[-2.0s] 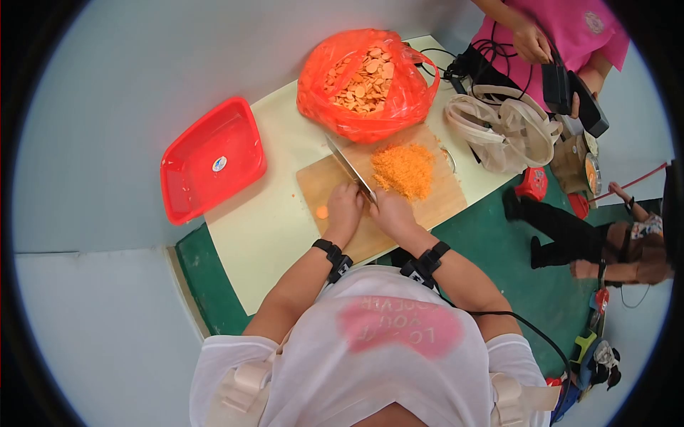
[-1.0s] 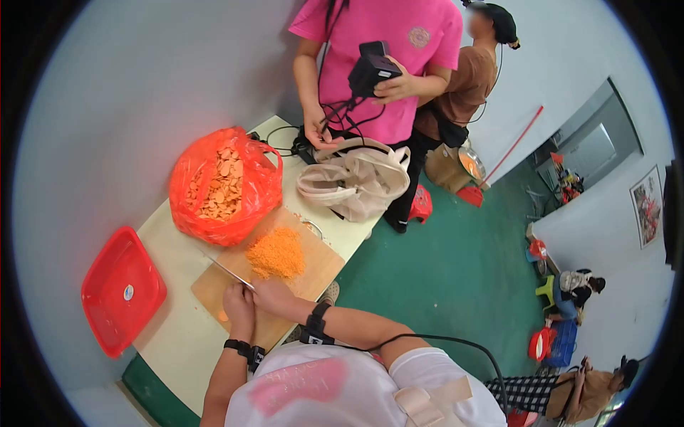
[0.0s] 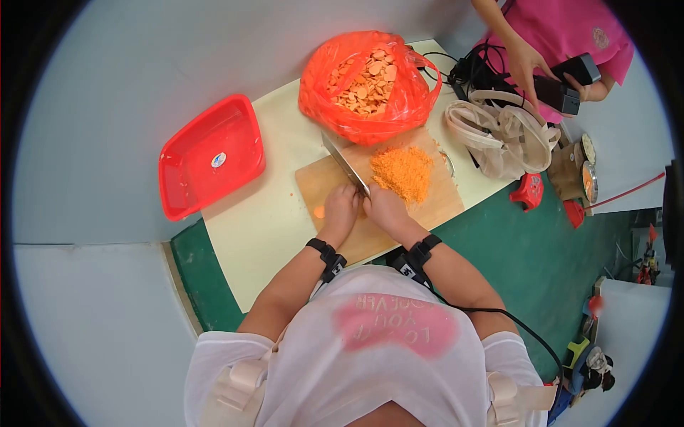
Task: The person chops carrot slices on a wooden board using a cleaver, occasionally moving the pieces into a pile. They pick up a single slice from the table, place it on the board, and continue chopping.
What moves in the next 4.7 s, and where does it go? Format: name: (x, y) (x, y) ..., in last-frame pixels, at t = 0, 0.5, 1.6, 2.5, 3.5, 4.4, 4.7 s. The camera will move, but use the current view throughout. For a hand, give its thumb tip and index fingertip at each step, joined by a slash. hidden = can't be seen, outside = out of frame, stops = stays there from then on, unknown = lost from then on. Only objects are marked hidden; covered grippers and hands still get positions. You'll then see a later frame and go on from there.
left hand: (357, 195)/(355, 193) (357, 195)/(355, 193) (355, 196)/(353, 193) (352, 196)/(350, 194) (351, 197)/(351, 195) (349, 197)/(347, 195) (323, 197)/(322, 195)

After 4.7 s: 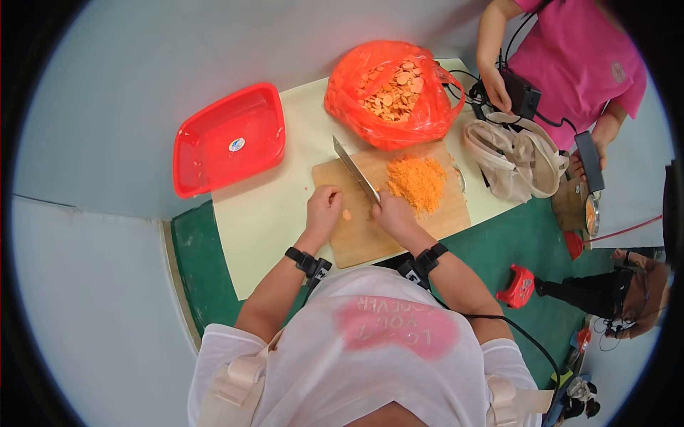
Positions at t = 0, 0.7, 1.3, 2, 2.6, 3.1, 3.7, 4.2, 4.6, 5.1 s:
steel cleaver with black handle: (357, 171) (362, 172) (355, 178) (390, 173) (389, 177) (391, 177) (365, 187) (361, 185) stops
left hand: (339, 193)/(338, 191) (341, 221)/(340, 218) (345, 224)/(342, 222) (353, 220)/(353, 212) (351, 211)/(350, 209) (370, 206)/(370, 203) (369, 219)/(374, 205) (370, 209)/(375, 199) stops
right hand: (376, 205)/(380, 201) (383, 205)/(388, 201) (379, 210)/(384, 205) (410, 205)/(414, 199) (408, 211)/(412, 208) (408, 212)/(411, 206) (389, 217)/(393, 215) stops

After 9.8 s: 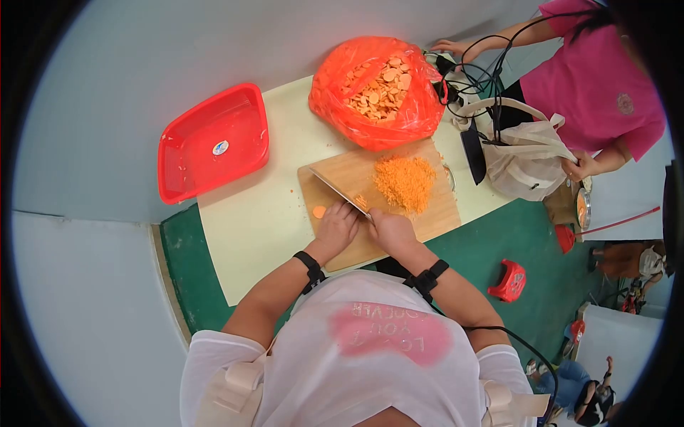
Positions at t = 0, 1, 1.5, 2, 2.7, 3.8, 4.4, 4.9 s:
steel cleaver with black handle: (342, 194) (341, 187) (342, 188) (344, 184) (366, 174) (404, 178) (413, 178) (406, 179)
left hand: (357, 221)/(359, 208) (359, 221)/(361, 209) (358, 221)/(360, 209) (357, 220)/(359, 210) (347, 190)/(362, 191) (361, 196)/(365, 191) (381, 205)/(379, 203) (358, 204)/(358, 197)
right hand: (371, 221)/(376, 221) (368, 217)/(371, 215) (370, 220)/(375, 217) (370, 214)/(375, 210) (384, 205)/(383, 206) (412, 217)/(411, 217) (419, 221)/(417, 217) (416, 221)/(414, 220)

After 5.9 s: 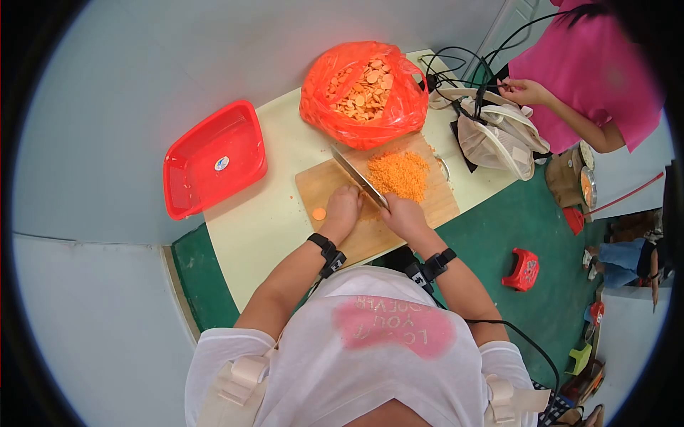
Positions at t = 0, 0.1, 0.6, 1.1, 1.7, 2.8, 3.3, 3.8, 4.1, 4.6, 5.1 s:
steel cleaver with black handle: (360, 178) (357, 178) (351, 176) (353, 175) (348, 173) (346, 173) (351, 177) (350, 172) (352, 176) (345, 173) (346, 176)
right hand: (382, 208)/(389, 207) (381, 207)/(386, 205) (374, 207)/(380, 205) (375, 207)/(381, 204) (369, 204)/(373, 199) stops

